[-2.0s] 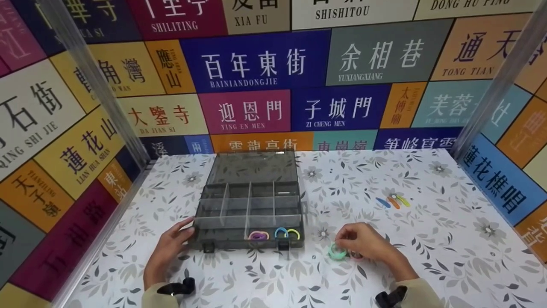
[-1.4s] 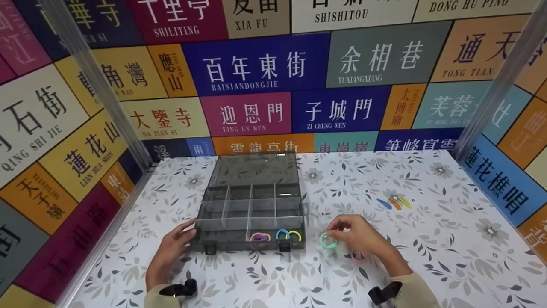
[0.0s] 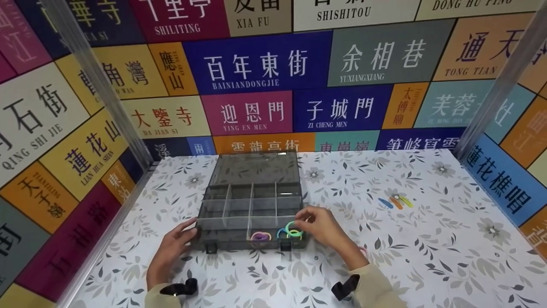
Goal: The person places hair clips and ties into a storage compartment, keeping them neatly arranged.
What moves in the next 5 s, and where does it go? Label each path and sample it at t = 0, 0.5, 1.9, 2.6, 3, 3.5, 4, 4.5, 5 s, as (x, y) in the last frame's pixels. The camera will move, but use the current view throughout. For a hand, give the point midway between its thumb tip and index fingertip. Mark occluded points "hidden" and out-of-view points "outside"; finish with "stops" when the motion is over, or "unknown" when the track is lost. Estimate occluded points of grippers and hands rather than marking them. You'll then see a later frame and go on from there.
light pink hair tie: (363, 252) (363, 252) (363, 252) (363, 252) (363, 252) (363, 252) (358, 252) (354, 245) (347, 236)
right hand: (300, 217) (300, 217) (337, 225) (361, 233) (362, 244) (361, 249) (360, 247) (355, 238) (346, 230)

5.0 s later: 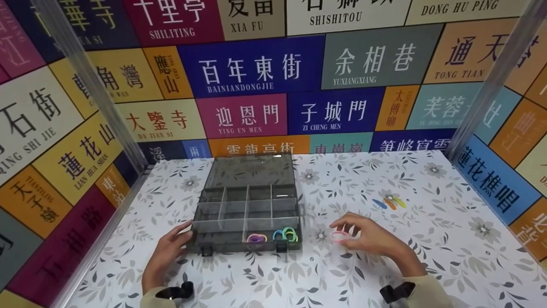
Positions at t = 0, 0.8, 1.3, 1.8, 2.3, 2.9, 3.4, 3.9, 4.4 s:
light pink hair tie: (341, 236) (311, 225) (292, 227) (289, 228) (287, 232) stops
right hand: (341, 230) (310, 219) (295, 222) (291, 223) (292, 224) (317, 206) (353, 191) (380, 177) (404, 178)

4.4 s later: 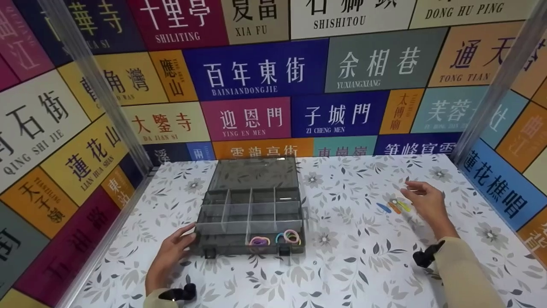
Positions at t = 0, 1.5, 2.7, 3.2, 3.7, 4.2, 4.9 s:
yellow hair clip: (404, 206) (400, 203) (390, 180) (364, 174) (332, 177) (304, 183) (287, 197)
right hand: (408, 181) (408, 199) (395, 173) (371, 168) (337, 171) (311, 178) (295, 191)

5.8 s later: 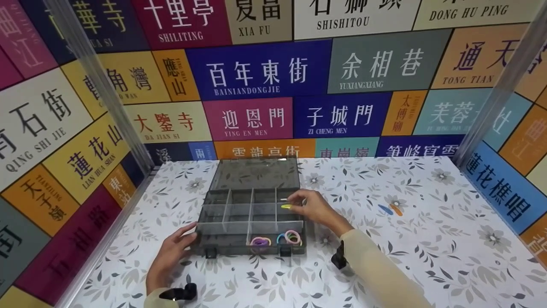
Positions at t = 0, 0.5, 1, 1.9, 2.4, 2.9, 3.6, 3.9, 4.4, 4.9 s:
yellow hair clip: (286, 206) (291, 216) stops
right hand: (294, 201) (298, 199) (318, 190) (376, 179) (394, 189) (400, 196) (400, 203) (400, 204) (401, 204) (397, 198)

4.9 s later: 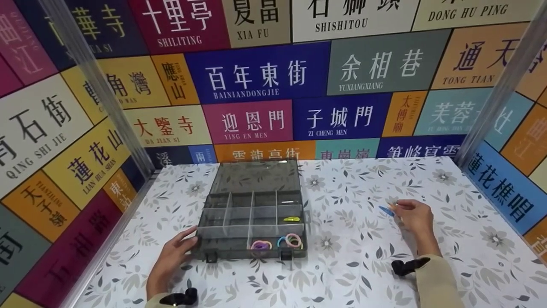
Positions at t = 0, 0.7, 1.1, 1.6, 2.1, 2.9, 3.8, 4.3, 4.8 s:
orange hair clip: (392, 206) (380, 189) (374, 183) (352, 182) (318, 188) (291, 209) (289, 217) stops
right hand: (399, 200) (390, 184) (383, 178) (363, 177) (327, 183) (295, 205) (295, 212) (302, 206) (322, 198)

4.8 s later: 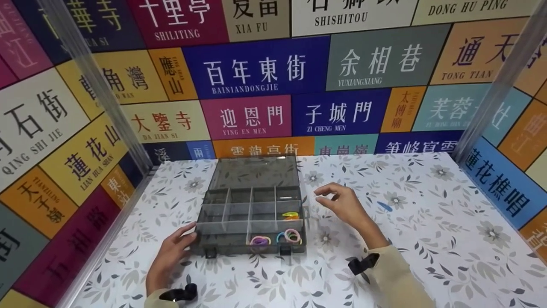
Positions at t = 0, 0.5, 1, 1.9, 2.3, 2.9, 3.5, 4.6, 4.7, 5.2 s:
blue hair clip: (385, 206) (385, 206) (385, 206) (384, 204) (383, 204) (380, 204) (373, 188) (334, 175) (327, 174) (302, 178)
right hand: (321, 193) (353, 183) (388, 187) (389, 199) (389, 199) (387, 198) (379, 182) (342, 168) (337, 167) (309, 173)

